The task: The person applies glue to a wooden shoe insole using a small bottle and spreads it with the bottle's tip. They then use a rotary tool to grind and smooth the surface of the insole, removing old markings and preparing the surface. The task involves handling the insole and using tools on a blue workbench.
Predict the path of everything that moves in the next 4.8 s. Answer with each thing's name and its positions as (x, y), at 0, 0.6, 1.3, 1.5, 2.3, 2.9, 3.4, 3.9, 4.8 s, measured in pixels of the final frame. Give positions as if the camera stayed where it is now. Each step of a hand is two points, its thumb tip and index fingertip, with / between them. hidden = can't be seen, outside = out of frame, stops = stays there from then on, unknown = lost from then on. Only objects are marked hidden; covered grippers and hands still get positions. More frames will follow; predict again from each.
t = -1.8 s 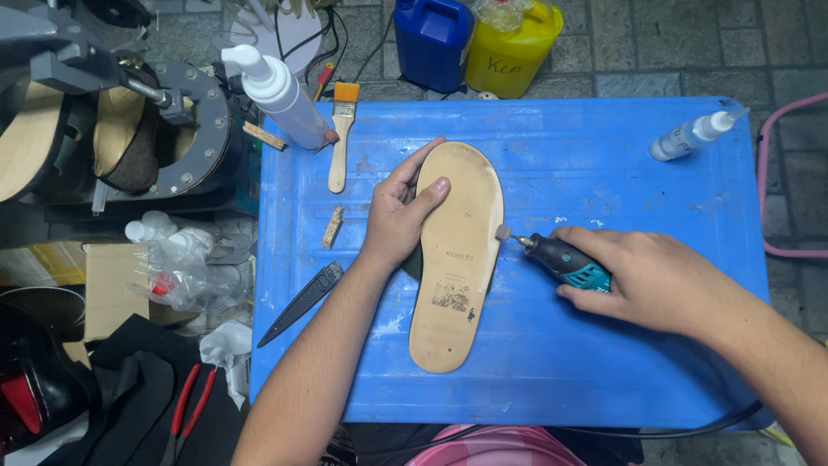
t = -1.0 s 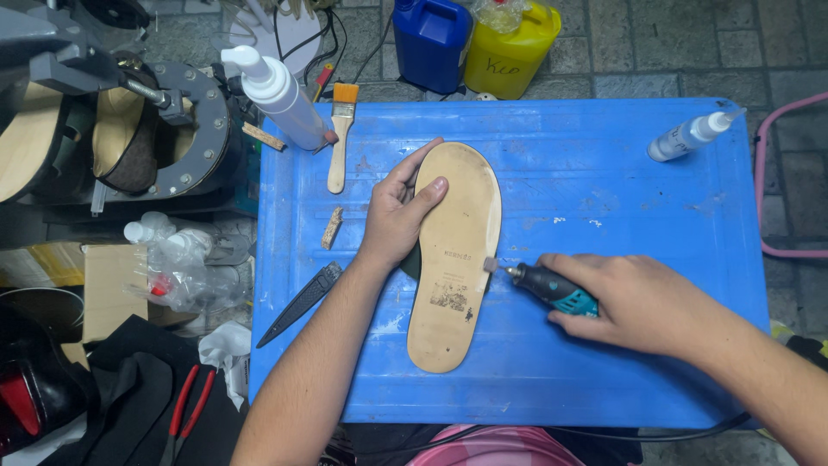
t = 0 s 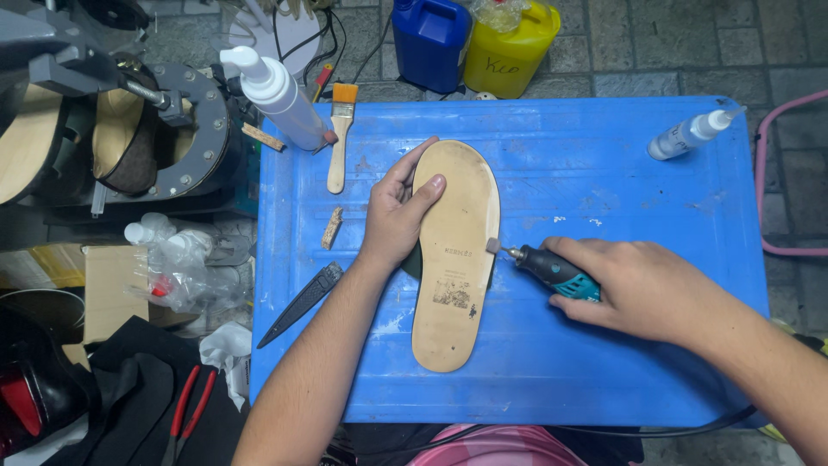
black and teal rotary tool: (559, 273) (542, 324) (548, 318) (542, 334) (548, 313) (542, 341) (552, 306) (549, 323) (550, 305)
right hand: (551, 309)/(541, 244) (543, 355)/(523, 292) (546, 349)/(532, 287) (542, 365)/(523, 302) (546, 346)/(530, 282) (548, 367)/(522, 309) (548, 341)/(531, 277) (545, 355)/(527, 291) (545, 339)/(533, 274)

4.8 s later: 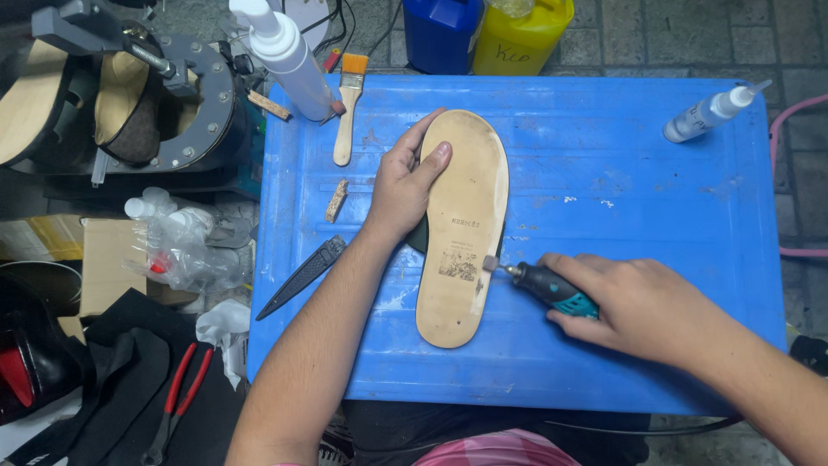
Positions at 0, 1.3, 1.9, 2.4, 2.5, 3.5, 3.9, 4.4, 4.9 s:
black and teal rotary tool: (556, 290) (548, 339) (544, 358) (555, 325) (556, 325) (549, 356) (574, 333) (572, 321) (594, 316)
left hand: (448, 148)/(445, 114) (442, 139)/(440, 113) (440, 137)/(438, 113) (440, 136)/(437, 110) (440, 136)/(437, 110) (439, 134)/(438, 111) (438, 131)/(438, 110) (440, 133)/(433, 106) (459, 241)/(506, 215)
right hand: (550, 323)/(539, 258) (552, 369)/(532, 310) (550, 385)/(525, 324) (551, 357)/(538, 291) (549, 355)/(538, 291) (550, 384)/(531, 325) (563, 363)/(553, 305) (555, 351)/(548, 289) (582, 348)/(568, 288)

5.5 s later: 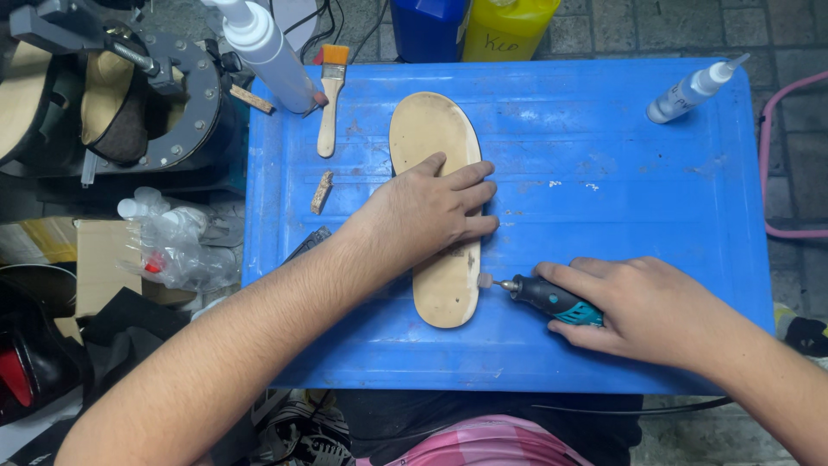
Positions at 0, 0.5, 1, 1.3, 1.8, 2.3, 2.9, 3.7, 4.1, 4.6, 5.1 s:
tan sandal sole: (442, 210) (443, 211) (444, 213) (443, 212) (442, 211) (453, 211) (450, 229) stops
black and teal rotary tool: (556, 300) (546, 315) (547, 318) (539, 344) (544, 331) (591, 269) (585, 218) (567, 231) (564, 230) (572, 200) (565, 227)
left hand: (455, 232)/(490, 218) (456, 233)/(489, 217) (453, 230)/(488, 214) (454, 228)/(487, 212) (445, 231)/(492, 209) (432, 149)/(376, 100) (459, 173)/(453, 107) stops
right hand: (556, 332)/(532, 268) (548, 344)/(525, 281) (544, 347)/(526, 286) (539, 371)/(516, 310) (549, 362)/(527, 301) (566, 305)/(567, 241) (565, 251)/(568, 181) (556, 259)/(552, 192) (561, 263)/(551, 202) (561, 235)/(559, 164) (553, 259)/(544, 193)

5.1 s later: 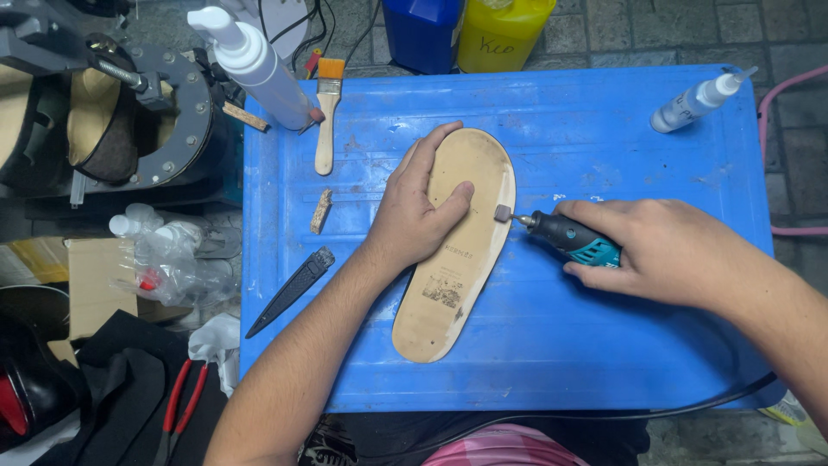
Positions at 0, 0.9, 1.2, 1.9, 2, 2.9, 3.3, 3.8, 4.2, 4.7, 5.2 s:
black and teal rotary tool: (576, 241) (569, 254) (569, 249) (581, 243) (576, 258) (552, 297) (552, 289) (566, 259) (559, 268) (551, 286) (551, 281)
left hand: (469, 188)/(456, 120) (470, 186)/(459, 122) (470, 186)/(457, 122) (469, 183)/(457, 120) (466, 183)/(455, 121) (468, 183)/(454, 120) (466, 178)/(447, 123) (464, 175)/(445, 125) (464, 176)/(445, 126) (463, 174)/(443, 124) (457, 172)/(435, 124)
right hand: (564, 275)/(553, 206) (558, 285)/(555, 219) (555, 285)/(551, 220) (564, 277)/(558, 209) (566, 292)/(559, 231) (542, 327)/(531, 262) (541, 317)/(534, 254) (550, 292)/(546, 225) (548, 302)/(541, 235) (543, 315)/(535, 251) (542, 311)/(535, 248)

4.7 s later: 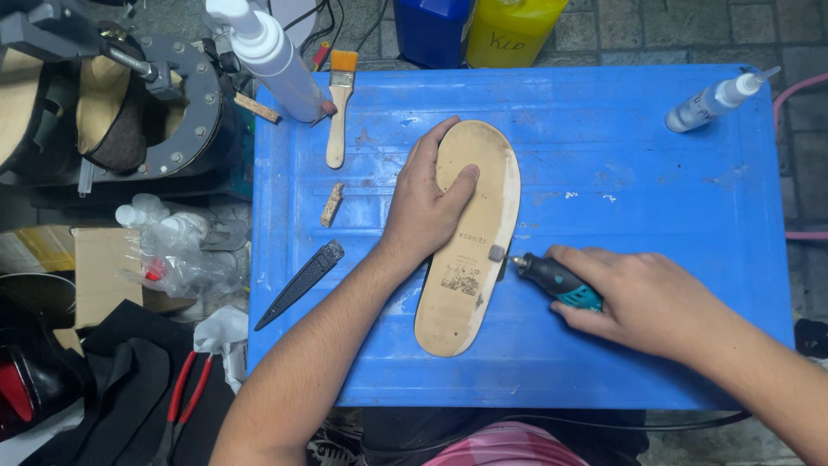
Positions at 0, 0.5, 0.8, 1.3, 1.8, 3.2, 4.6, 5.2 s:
tan sandal sole: (470, 238) (471, 238) (472, 230) (471, 224) (471, 225) (469, 226) (466, 222) (465, 219)
black and teal rotary tool: (560, 282) (560, 278) (555, 300) (563, 295) (561, 302) (554, 314) (559, 302) (560, 316)
left hand: (473, 171)/(453, 121) (467, 169)/(445, 121) (460, 162)/(433, 115) (455, 157)/(426, 108) (455, 157)/(426, 107) (453, 158)/(426, 109) (441, 142)/(416, 104) (433, 134)/(413, 106)
right hand: (552, 311)/(544, 247) (551, 308)/(544, 244) (549, 330)/(538, 270) (560, 328)/(543, 267) (564, 334)/(544, 272) (554, 342)/(534, 281) (552, 334)/(539, 270) (560, 346)/(540, 285)

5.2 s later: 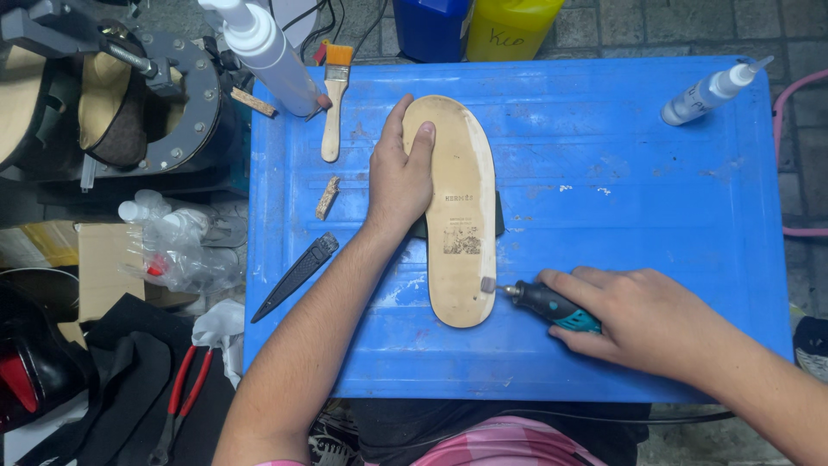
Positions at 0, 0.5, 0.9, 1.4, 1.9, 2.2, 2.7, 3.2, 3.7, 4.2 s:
black and teal rotary tool: (555, 307) (550, 326) (551, 316) (551, 327) (579, 326) (608, 314) (589, 317) (568, 320) (571, 338) (572, 334)
left hand: (428, 126)/(408, 98) (425, 125)/(406, 97) (424, 125)/(406, 98) (423, 124)/(405, 97) (425, 124)/(402, 86) (480, 245)/(525, 220) (463, 266)/(500, 250) (471, 261)/(511, 241) stops
right hand: (554, 336)/(535, 276) (548, 354)/(528, 293) (548, 343)/(533, 282) (547, 355)/(533, 298) (566, 357)/(552, 301) (594, 348)/(577, 288) (583, 353)/(560, 292) (568, 355)/(547, 288) (576, 373)/(545, 305) (575, 368)/(547, 301)

